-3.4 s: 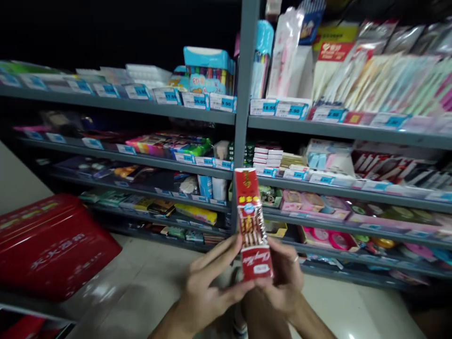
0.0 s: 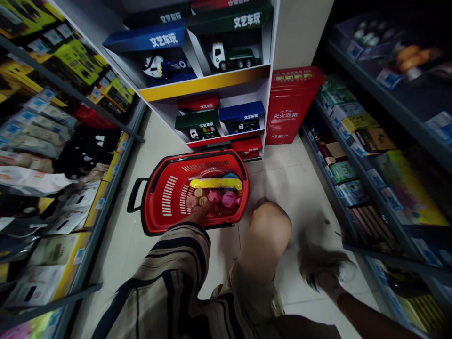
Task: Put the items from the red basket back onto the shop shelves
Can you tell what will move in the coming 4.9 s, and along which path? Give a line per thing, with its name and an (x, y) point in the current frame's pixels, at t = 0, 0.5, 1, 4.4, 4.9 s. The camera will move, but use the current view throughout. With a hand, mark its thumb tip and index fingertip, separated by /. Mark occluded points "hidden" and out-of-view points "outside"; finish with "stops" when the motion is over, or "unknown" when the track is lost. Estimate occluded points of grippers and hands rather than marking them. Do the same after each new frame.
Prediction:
yellow and pink slime tub: hidden hidden (285, 194) (419, 180) (406, 181)

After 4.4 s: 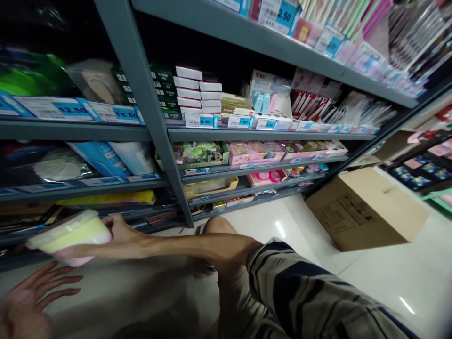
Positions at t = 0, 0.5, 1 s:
yellow and pink slime tub: (72, 238) (65, 251) (56, 264)

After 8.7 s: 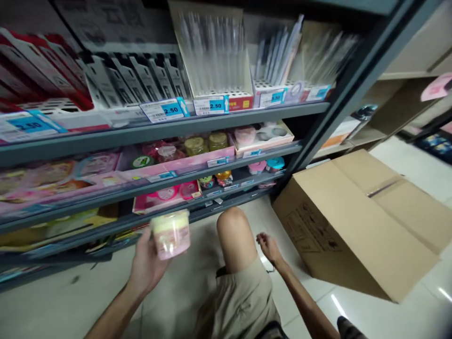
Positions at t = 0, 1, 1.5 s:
yellow and pink slime tub: (172, 234) (200, 199) (285, 148)
left hand: (154, 229)/(173, 218) (193, 207)/(196, 192) (250, 184)/(247, 178)

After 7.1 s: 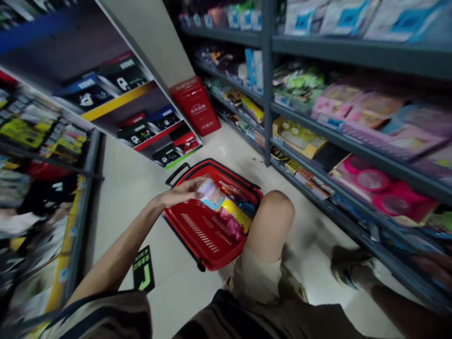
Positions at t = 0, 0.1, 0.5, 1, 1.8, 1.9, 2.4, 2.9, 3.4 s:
purple and blue slime tub: (210, 194) (237, 178) outside outside outside outside hidden hidden hidden
left hand: (205, 196)/(210, 183) (233, 187)/(240, 163) outside outside outside outside unknown

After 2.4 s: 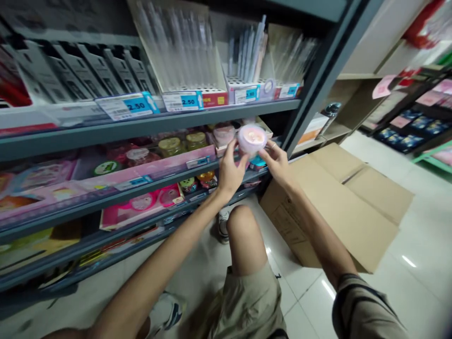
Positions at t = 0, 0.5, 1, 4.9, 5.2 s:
purple and blue slime tub: (251, 140) (268, 124) (262, 123) (252, 129) (252, 129)
left hand: (249, 154)/(241, 139) (260, 137)/(256, 119) (265, 138)/(258, 126) unknown
right hand: (259, 153)/(257, 138) (271, 129)/(266, 115) (259, 128)/(264, 114) (193, 222)/(192, 218) (183, 224)/(190, 204)

